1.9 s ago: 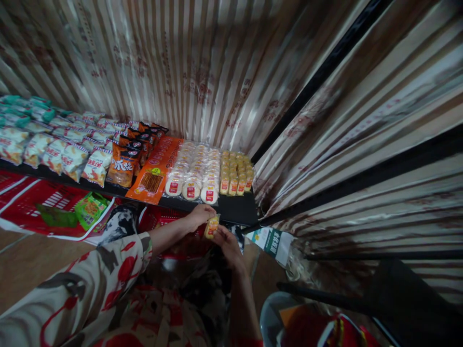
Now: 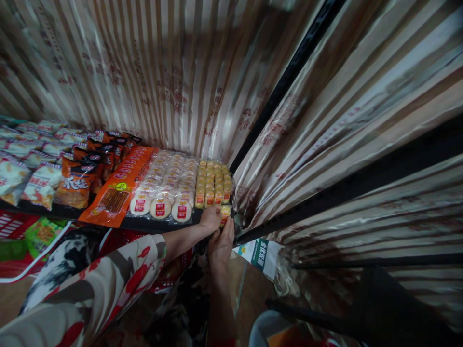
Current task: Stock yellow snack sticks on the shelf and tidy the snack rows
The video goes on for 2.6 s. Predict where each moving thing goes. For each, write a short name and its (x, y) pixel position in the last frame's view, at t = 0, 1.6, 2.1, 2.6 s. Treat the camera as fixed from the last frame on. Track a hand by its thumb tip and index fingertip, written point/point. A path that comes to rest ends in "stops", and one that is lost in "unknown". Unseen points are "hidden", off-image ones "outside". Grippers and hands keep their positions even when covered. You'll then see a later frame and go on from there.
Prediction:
yellow snack stick pack: (225, 213) hidden hidden (227, 198)

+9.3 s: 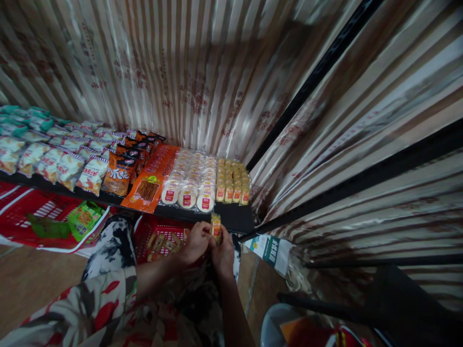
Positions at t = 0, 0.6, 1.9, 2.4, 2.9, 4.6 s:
yellow snack stick pack: (216, 227) (223, 217) hidden hidden (221, 199) (221, 200)
left hand: (205, 236)/(212, 231) (214, 224)/(220, 219) unknown
right hand: (214, 236)/(220, 225) (221, 222)/(227, 214) unknown

